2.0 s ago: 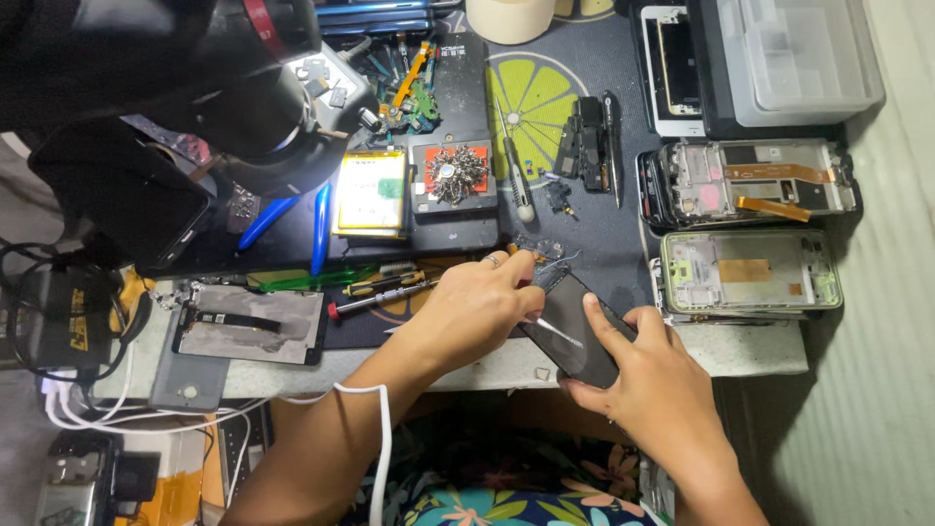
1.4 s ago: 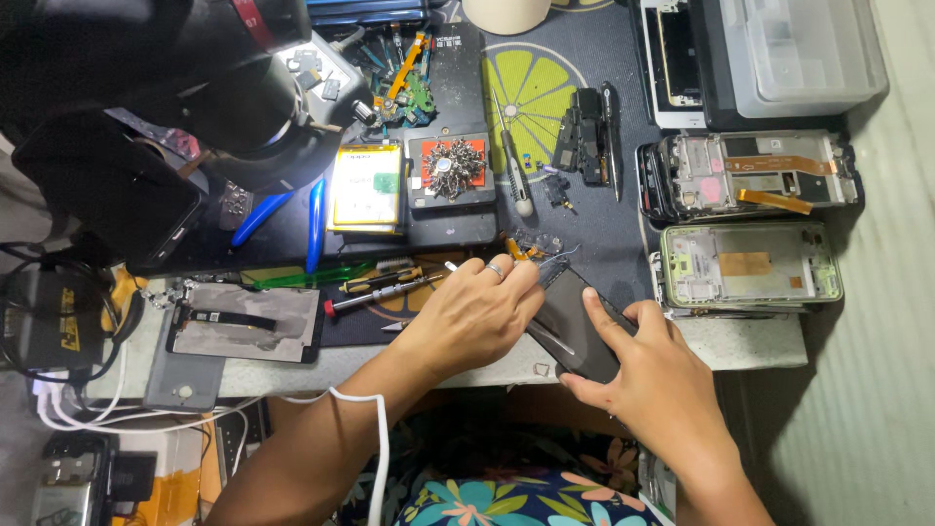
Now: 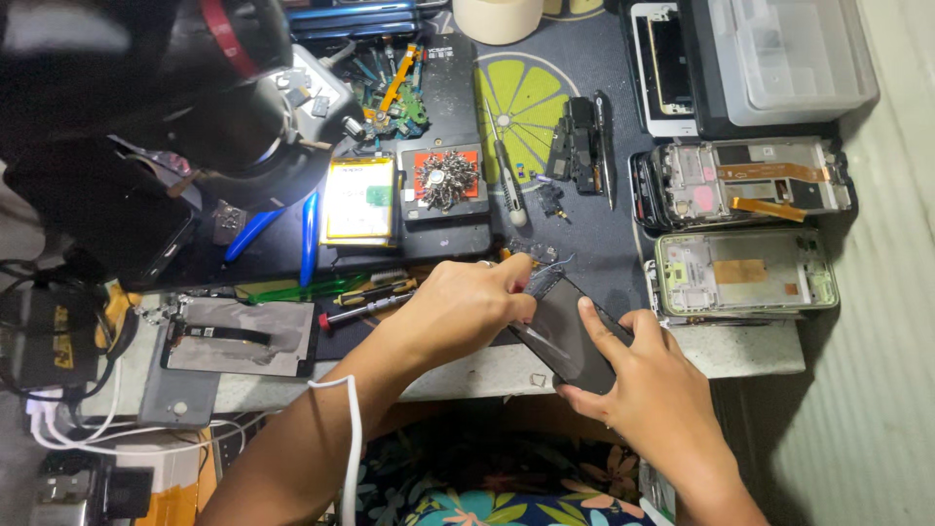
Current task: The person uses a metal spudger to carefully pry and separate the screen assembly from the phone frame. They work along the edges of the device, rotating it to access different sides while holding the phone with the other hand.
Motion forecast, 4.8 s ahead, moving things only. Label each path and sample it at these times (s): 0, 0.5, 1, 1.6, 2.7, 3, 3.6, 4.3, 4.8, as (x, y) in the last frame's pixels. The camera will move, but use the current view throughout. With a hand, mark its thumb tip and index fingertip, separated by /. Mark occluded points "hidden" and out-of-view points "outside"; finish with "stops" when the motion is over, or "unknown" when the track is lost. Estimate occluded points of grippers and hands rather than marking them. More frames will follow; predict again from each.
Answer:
thin metal spudger: (519, 323) (528, 325) (508, 321) (462, 347) (463, 390) (461, 390) (471, 375) (475, 403) (471, 390)
left hand: (516, 316)/(515, 319) (533, 318)/(514, 315) (521, 308)/(504, 309) (498, 327)/(466, 325) (495, 358)/(502, 342) (495, 356)/(501, 342) (508, 340)/(514, 328) (500, 380)/(491, 371) (505, 355)/(494, 355)

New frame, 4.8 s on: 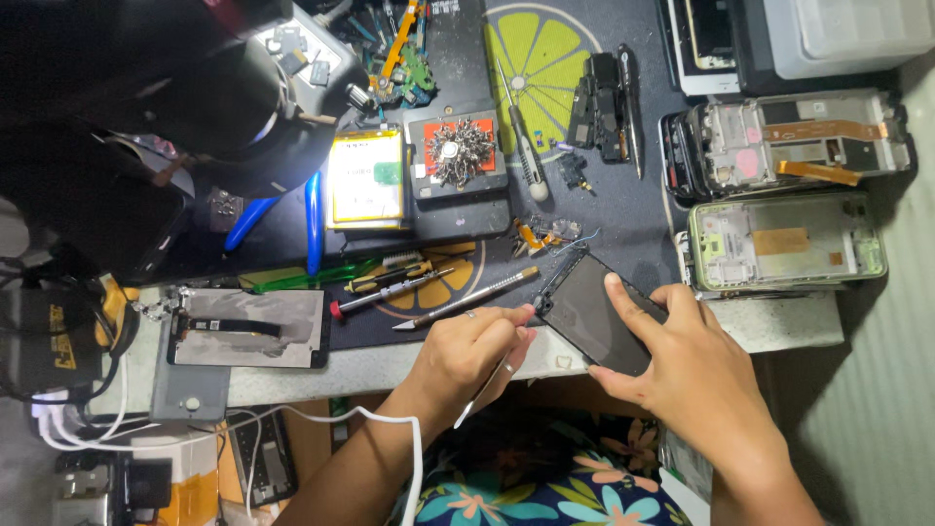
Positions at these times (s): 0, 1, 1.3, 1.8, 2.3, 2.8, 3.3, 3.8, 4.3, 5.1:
thin metal spudger: (491, 376) (490, 379) (488, 377) (494, 352) (499, 377) (487, 371) (497, 354) (496, 373) (486, 372) (513, 391)
left hand: (527, 338)/(515, 338) (533, 335)/(521, 337) (530, 333)/(519, 332) (536, 321)/(526, 316) (534, 331)/(521, 335) (530, 328)/(519, 327) (541, 313)/(534, 310) (528, 328)/(519, 329) (529, 327)/(521, 323) (535, 350)/(524, 346)

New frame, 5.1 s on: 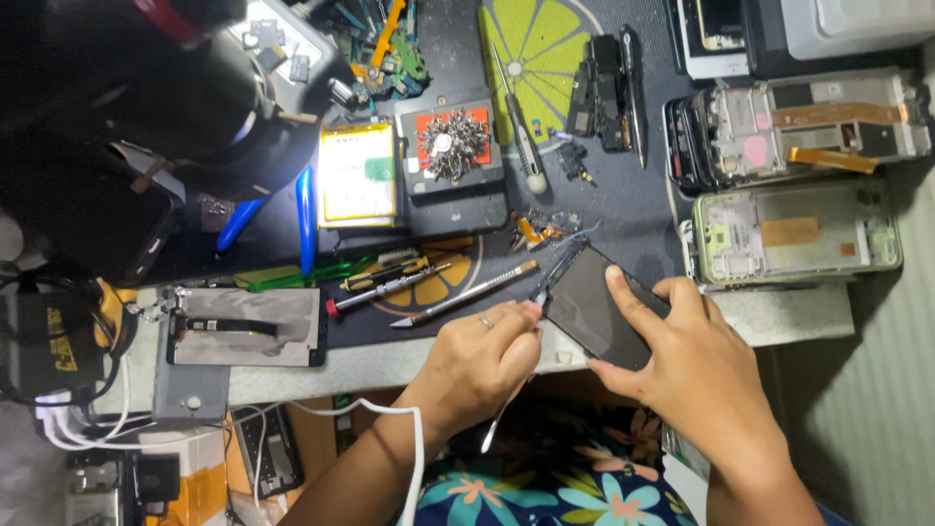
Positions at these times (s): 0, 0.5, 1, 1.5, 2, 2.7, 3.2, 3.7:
thin metal spudger: (511, 392) (514, 396) (513, 396) (513, 394) (514, 392) (498, 378) (482, 348) (508, 375)
left hand: (534, 350)/(523, 346) (534, 349)/(523, 347) (529, 357)/(519, 351) (532, 355)/(525, 347) (534, 344)/(525, 343) (536, 331)/(521, 335) (527, 315)/(512, 312) (537, 336)/(525, 338)

